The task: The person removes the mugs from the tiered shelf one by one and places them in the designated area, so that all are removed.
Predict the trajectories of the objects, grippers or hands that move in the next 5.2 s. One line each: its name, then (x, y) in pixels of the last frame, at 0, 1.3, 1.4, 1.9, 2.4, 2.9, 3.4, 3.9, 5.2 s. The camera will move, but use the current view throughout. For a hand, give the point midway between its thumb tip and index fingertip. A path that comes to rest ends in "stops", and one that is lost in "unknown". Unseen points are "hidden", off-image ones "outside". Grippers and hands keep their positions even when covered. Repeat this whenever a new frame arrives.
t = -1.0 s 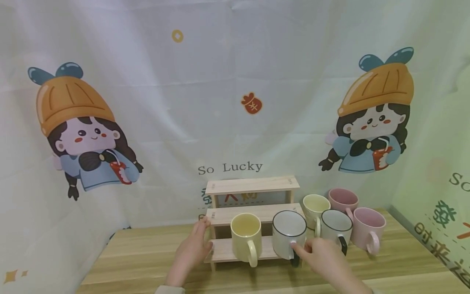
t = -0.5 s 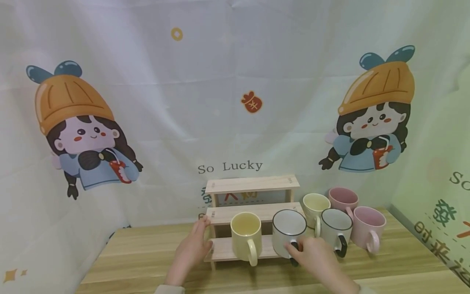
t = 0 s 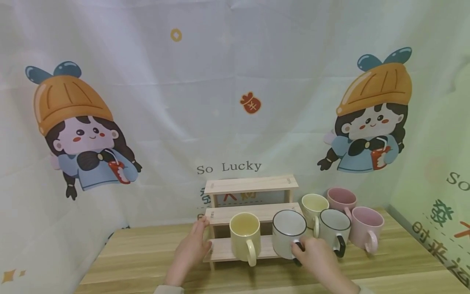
large white mug with black rim and handle: (289, 234) (295, 238) (298, 238) (314, 238) (325, 241) (331, 244) (331, 251) stops
right hand: (287, 242) (295, 241) (297, 242) (312, 240) (323, 245) (329, 246) (327, 251) (324, 250) (323, 255)

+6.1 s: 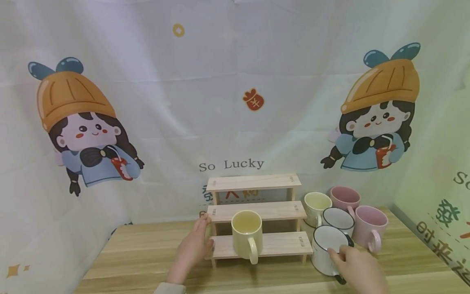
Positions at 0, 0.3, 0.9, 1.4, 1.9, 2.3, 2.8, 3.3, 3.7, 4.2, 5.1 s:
large yellow mug: (248, 234) (248, 234) (248, 234) (248, 234) (247, 235) (247, 234) (248, 236) (250, 237) (252, 239) (256, 241) (266, 240)
right hand: (323, 250) (306, 244) (275, 241) (257, 238) (247, 241) (245, 242) (244, 241) (247, 241) (249, 241) (255, 242) (263, 238)

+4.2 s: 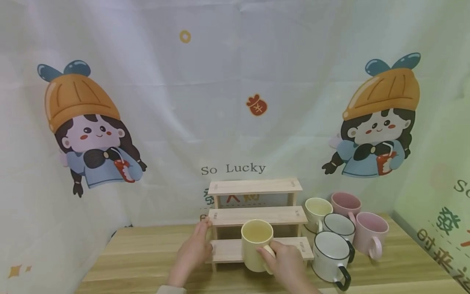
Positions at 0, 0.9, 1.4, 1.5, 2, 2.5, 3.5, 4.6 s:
large yellow mug: (257, 245) (267, 244) (281, 244) (284, 244) (305, 241) (327, 238) (374, 238) (377, 257)
right hand: (256, 246) (264, 242) (278, 243) (281, 242) (304, 242) (324, 239) (371, 242) (370, 254)

